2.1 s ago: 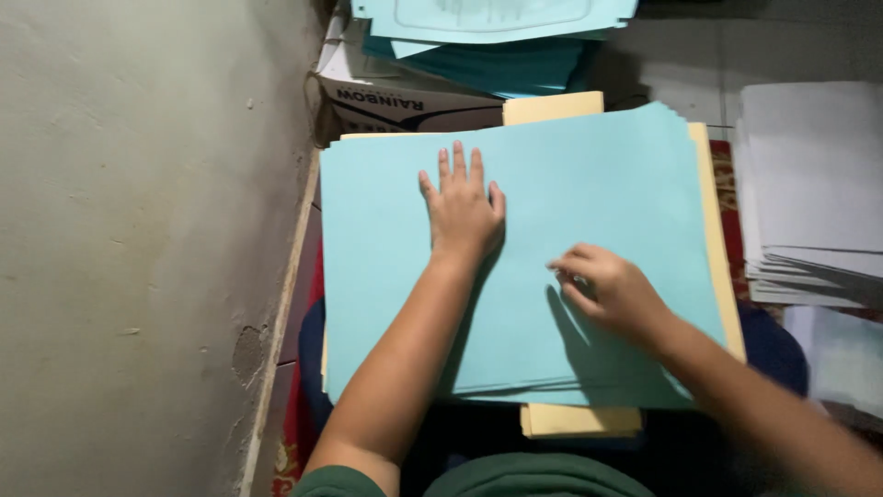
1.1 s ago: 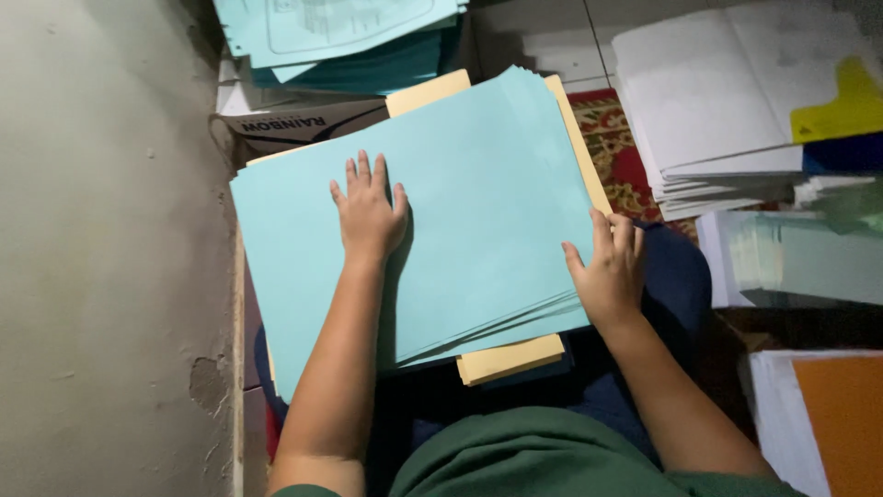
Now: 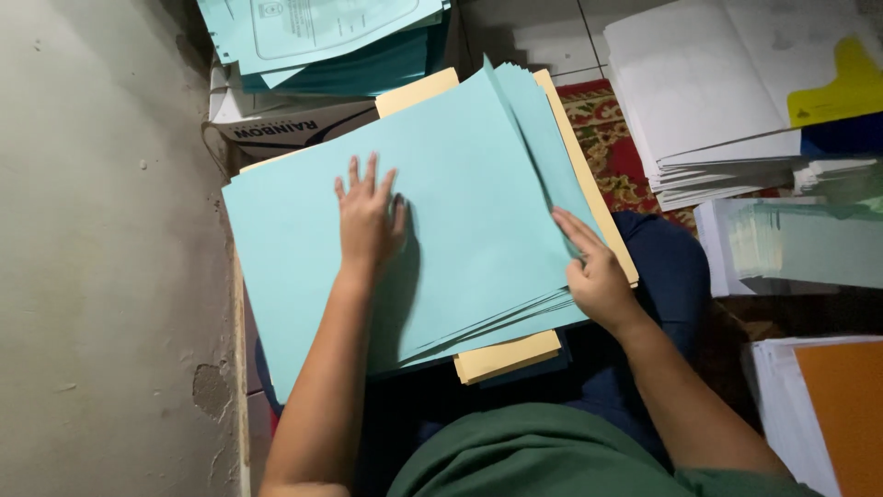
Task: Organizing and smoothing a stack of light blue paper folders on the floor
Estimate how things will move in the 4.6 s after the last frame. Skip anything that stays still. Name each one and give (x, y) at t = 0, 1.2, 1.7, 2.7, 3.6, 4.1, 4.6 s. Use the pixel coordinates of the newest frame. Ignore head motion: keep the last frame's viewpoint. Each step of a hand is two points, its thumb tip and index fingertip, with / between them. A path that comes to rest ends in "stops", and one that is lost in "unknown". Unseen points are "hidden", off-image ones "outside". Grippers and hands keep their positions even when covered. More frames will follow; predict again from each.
light blue paper folder: (407, 228) (362, 242) stops
left hand: (399, 202)/(395, 169) (491, 204)/(477, 161) (488, 203)/(474, 161) (496, 146)/(490, 109) (492, 212)/(485, 173) (489, 204)/(482, 167) (501, 219)/(492, 171)
right hand: (579, 271)/(549, 214) (510, 257)/(505, 214) (482, 145)/(469, 109) (515, 275)/(509, 231) (511, 256)/(506, 211) (473, 132)/(469, 96) (507, 232)/(499, 193)

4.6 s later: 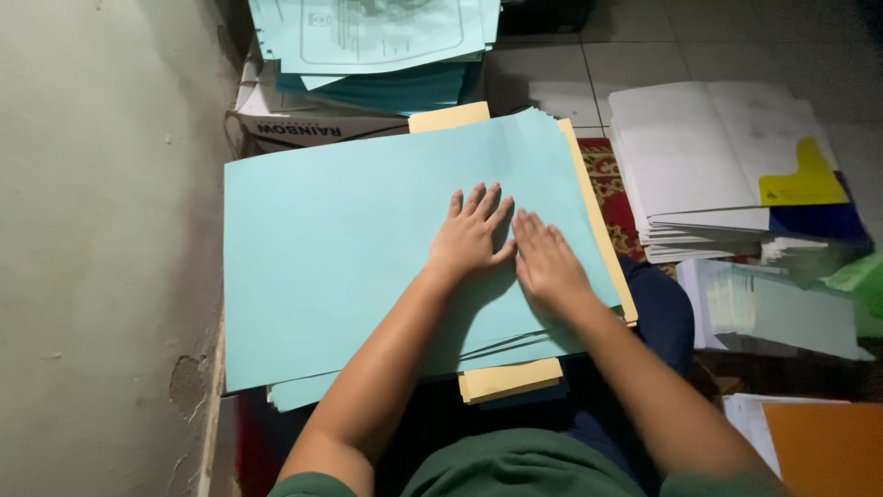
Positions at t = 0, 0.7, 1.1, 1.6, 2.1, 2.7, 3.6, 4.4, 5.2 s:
light blue paper folder: (375, 248) (364, 243) (365, 252) (377, 250) (380, 255) (374, 255) (475, 230) (429, 247) (429, 253)
left hand: (513, 246)/(509, 200) (513, 148)/(502, 120) (509, 211)/(507, 179) (502, 232)/(500, 196) (499, 226)/(498, 187) (511, 230)/(494, 187) (479, 242)/(480, 202) (372, 260)/(364, 243) (476, 211)/(469, 179)
right hand: (516, 259)/(513, 221) (515, 288)/(517, 246) (507, 274)/(508, 234) (505, 198)/(498, 162) (497, 170)/(493, 138) (534, 349)/(534, 312) (625, 271)/(634, 263) (505, 290)/(510, 252) (489, 293)/(495, 246)

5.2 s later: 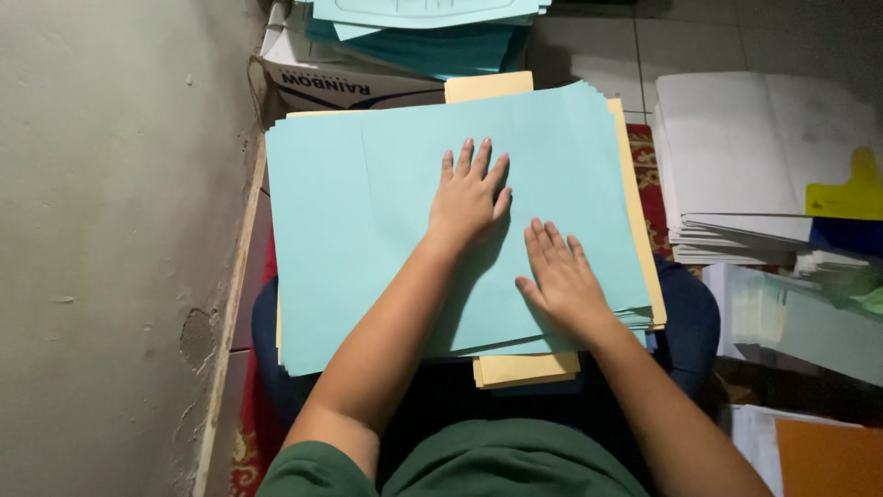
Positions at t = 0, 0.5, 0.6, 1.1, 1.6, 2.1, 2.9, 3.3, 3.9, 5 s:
light blue paper folder: (455, 232) (456, 227) (459, 229) (460, 228) (464, 230) (458, 232) (482, 231) (464, 231) (465, 227) (461, 239)
left hand: (510, 193)/(507, 158) (505, 187)/(505, 152) (506, 186)/(506, 152) (502, 190)/(501, 154) (497, 186)/(495, 149) (529, 196)/(526, 152) (496, 121)/(471, 90) (423, 217)/(401, 181) (439, 161)/(409, 127) (473, 345)/(441, 282)
right hand: (515, 281)/(526, 232) (511, 196)/(514, 156) (517, 223)/(519, 181) (518, 216)/(520, 175) (511, 164)/(513, 125) (526, 288)/(532, 242) (533, 282)/(537, 236) (526, 280)/(531, 237) (493, 176)/(507, 139) (524, 317)/(535, 280)

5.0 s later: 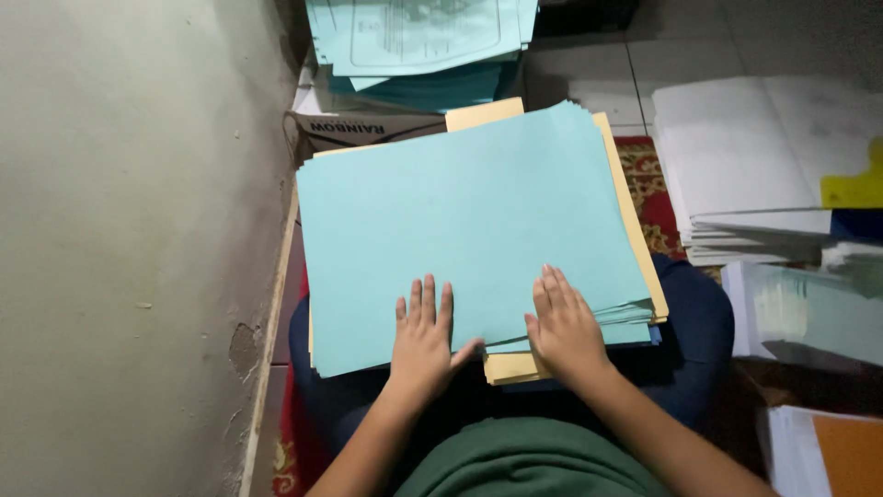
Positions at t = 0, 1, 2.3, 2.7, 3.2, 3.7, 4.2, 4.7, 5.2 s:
light blue paper folder: (462, 246) (497, 188) (496, 172) (463, 62) (416, 19) stops
light blue paper folder: hidden (457, 228) (457, 228) (457, 228) (457, 228) (457, 228) (457, 228) (456, 224) (432, 216)
left hand: (481, 342)/(447, 286) (476, 372)/(469, 321) (479, 289)/(483, 279) (452, 196)/(450, 192) (449, 197)/(449, 193) (444, 198)/(444, 193) (445, 196)/(444, 192) (451, 209)/(450, 205) (570, 232)/(570, 199)
right hand: (528, 315)/(535, 281) (566, 250)/(562, 220) (567, 252)/(560, 277) (515, 140)/(511, 143) (483, 215)/(473, 208) (577, 264)/(618, 230) (582, 265)/(621, 223) (605, 258)/(603, 235) (581, 285)/(564, 268)

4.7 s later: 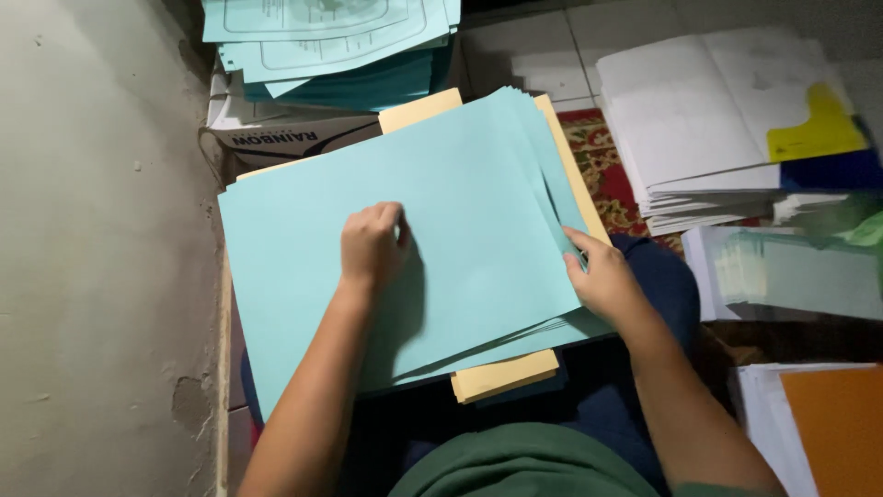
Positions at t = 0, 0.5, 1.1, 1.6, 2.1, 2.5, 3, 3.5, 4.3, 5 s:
light blue paper folder: (403, 248) (373, 247) (370, 251) (369, 252) (368, 258) (365, 262) (370, 261) (361, 264) (447, 248) (404, 285)
left hand: (398, 226)/(397, 224) (527, 237)/(523, 201) (515, 230)/(499, 188) (512, 224)/(496, 182) (509, 224)/(491, 182) (512, 224)/(496, 184) (512, 225)/(493, 185) (509, 223)/(493, 183) (443, 262)/(457, 254) (352, 289)/(370, 289)
right hand: (567, 256)/(563, 231) (546, 294)/(526, 276) (544, 260)/(520, 223) (547, 265)/(521, 223) (508, 159)/(479, 125) (553, 269)/(523, 231) (506, 152)/(477, 121) (557, 326)/(543, 284) (656, 217)/(660, 213) (486, 316)/(490, 274)

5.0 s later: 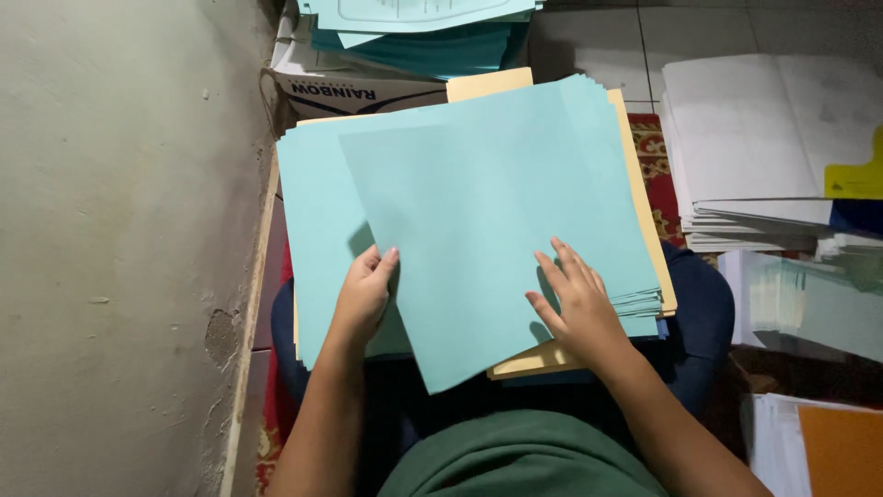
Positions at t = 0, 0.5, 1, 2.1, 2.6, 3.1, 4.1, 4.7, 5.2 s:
left hand: (401, 245)/(417, 248) (375, 238)/(352, 220) (473, 185)/(450, 150) (437, 321)/(410, 282) (438, 171)/(411, 139) (397, 175)/(369, 149) (402, 194)/(379, 167) (390, 174)/(355, 153) (438, 311)/(417, 270)
right hand: (528, 295)/(537, 255) (517, 295)/(525, 247) (504, 270)/(517, 220) (507, 244)/(518, 199) (471, 178)/(479, 137) (472, 160)/(473, 122) (489, 185)/(490, 146) (460, 155)/(480, 118) (507, 268)/(519, 221)

